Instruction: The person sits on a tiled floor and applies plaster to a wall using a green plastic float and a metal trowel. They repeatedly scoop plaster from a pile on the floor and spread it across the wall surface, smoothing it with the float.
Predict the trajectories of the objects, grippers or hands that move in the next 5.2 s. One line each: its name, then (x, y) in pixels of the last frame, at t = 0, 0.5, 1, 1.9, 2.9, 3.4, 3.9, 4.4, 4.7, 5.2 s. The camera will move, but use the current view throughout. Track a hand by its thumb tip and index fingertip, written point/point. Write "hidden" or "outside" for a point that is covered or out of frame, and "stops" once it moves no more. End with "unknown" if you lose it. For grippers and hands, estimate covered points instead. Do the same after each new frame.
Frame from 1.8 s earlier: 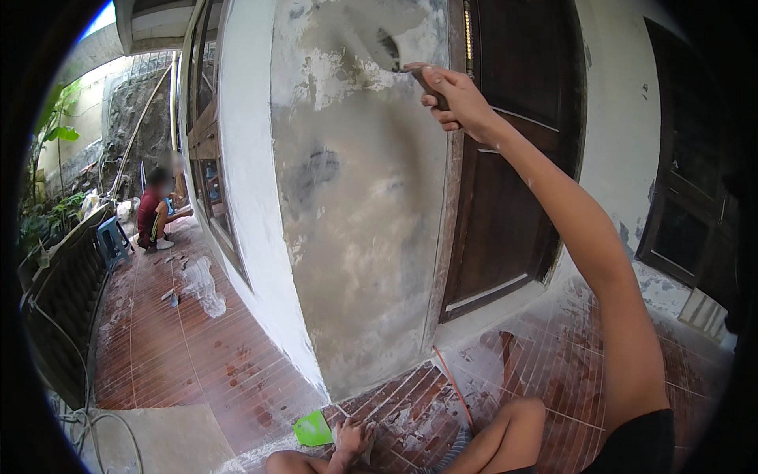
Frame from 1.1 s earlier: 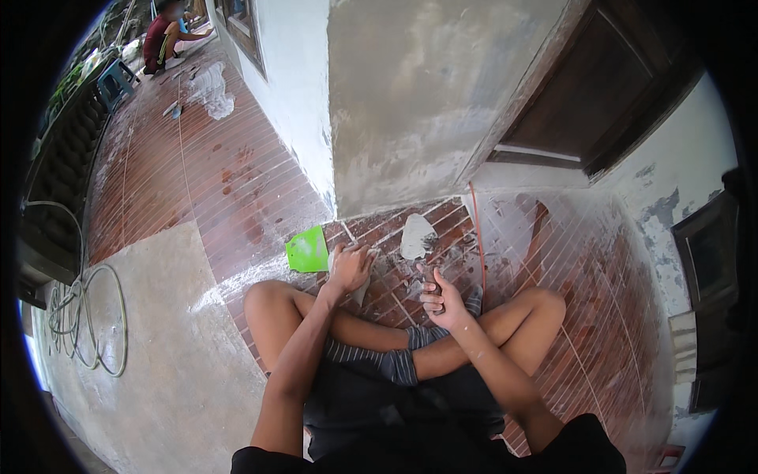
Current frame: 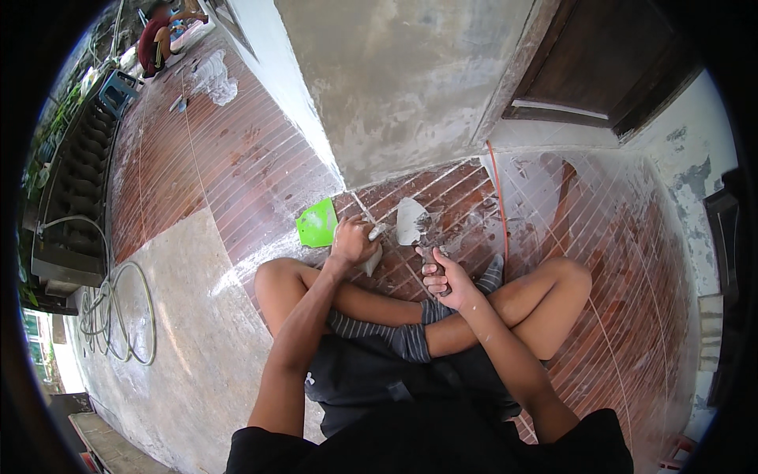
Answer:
small plastic bag of plaster: (372, 246) (373, 251) (370, 246) (365, 238) (367, 236) stops
left hand: (378, 238)/(372, 231) (383, 262)/(372, 225) (377, 251)/(371, 230) (386, 246)/(382, 232) (389, 242)/(387, 225) stops

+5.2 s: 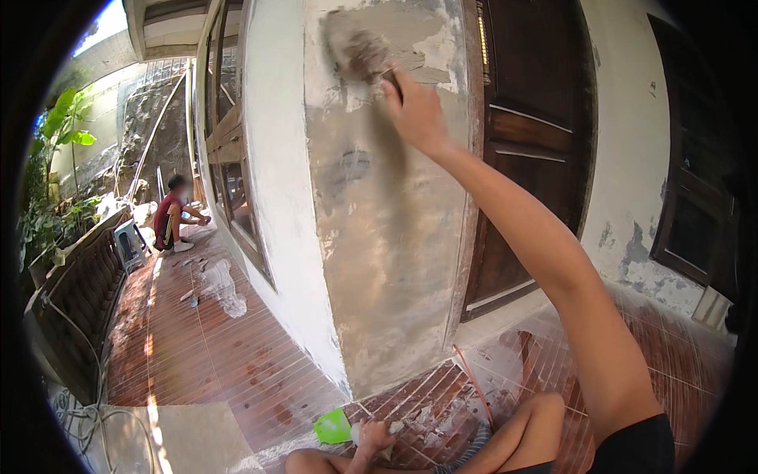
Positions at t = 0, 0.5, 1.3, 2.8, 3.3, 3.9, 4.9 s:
metal trowel with dark handle: (368, 62) (382, 76) (379, 60) (374, 66) (353, 92) (451, 61) (452, 48)
right hand: (384, 88)/(391, 70) (405, 99)/(406, 81) (389, 82)/(396, 71) (398, 95)/(407, 82) (383, 114)/(391, 104) (455, 82)/(466, 78) (453, 64)/(463, 64)

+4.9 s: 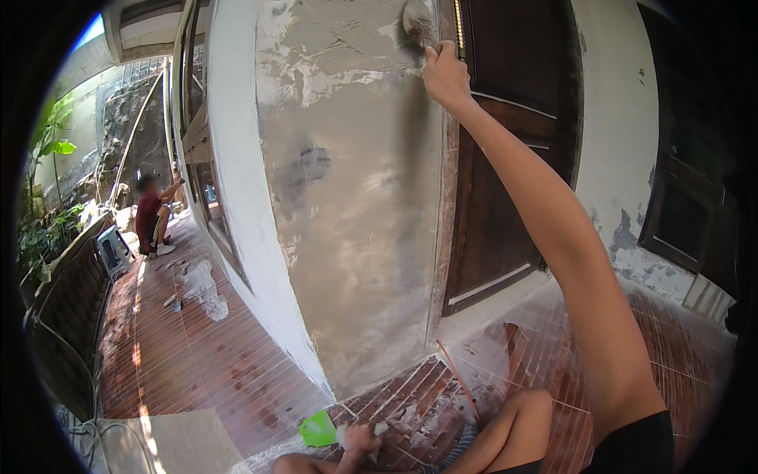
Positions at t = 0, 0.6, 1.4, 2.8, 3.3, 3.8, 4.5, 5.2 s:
metal trowel with dark handle: (423, 31) (395, 46) (343, 60) (277, 58) (276, 106) (300, 89) (329, 107) (371, 48)
right hand: (423, 47)/(435, 47) (404, 61)/(412, 81) (381, 65)/(396, 88) (311, 53)/(337, 69) (317, 108)/(345, 103) (335, 98)/(361, 88) (365, 117)/(383, 120) (385, 57)/(379, 57)

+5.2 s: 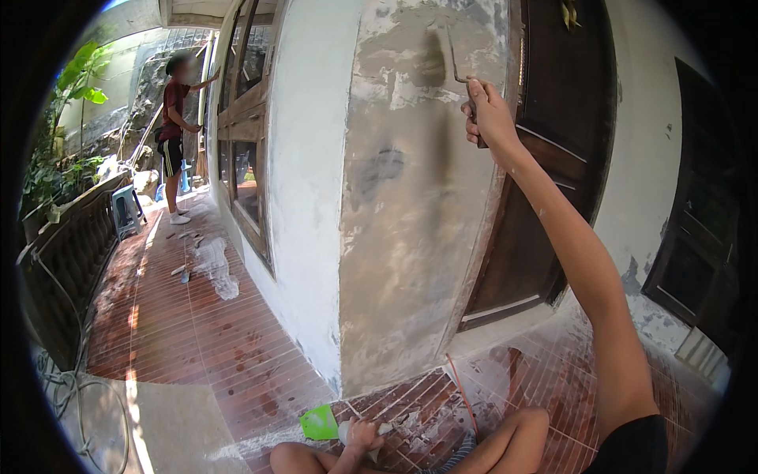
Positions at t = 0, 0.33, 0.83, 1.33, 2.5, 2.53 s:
metal trowel with dark handle: (456, 71) (387, 40) (379, 34) (400, 67) (409, 414) (406, 418)
right hand: (468, 83)/(459, 81) (418, 69)/(411, 53) (401, 65)/(406, 55) (415, 102)/(417, 90) (426, 411)/(422, 415) (424, 421)/(419, 426)

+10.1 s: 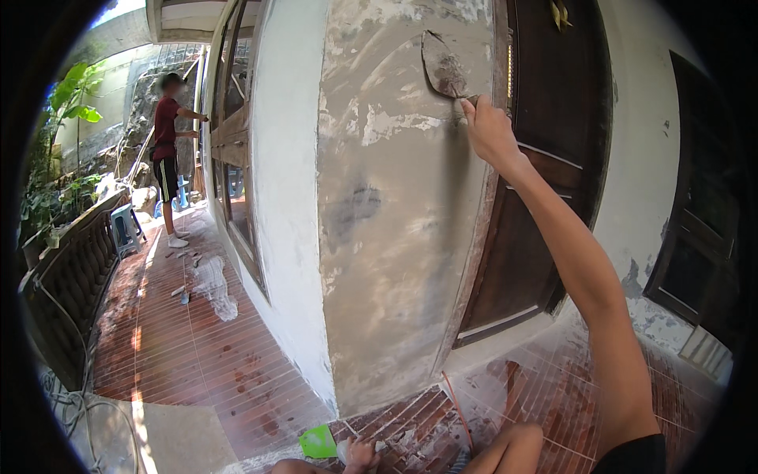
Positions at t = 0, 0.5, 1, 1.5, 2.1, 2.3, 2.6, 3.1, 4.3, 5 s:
metal trowel with dark handle: (449, 78) (441, 91) (393, 117) (421, 125) (439, 116) (396, 134) (437, 118) (458, 102) (462, 84) (430, 75)
right hand: (452, 109)/(469, 115) (449, 121)/(466, 127) (422, 147)/(442, 145) (449, 139)/(444, 171) (462, 147)/(476, 149) (438, 161)/(451, 156) (458, 134)/(456, 156) (475, 123)/(462, 155) (466, 113)/(481, 115) (450, 106)/(465, 110)

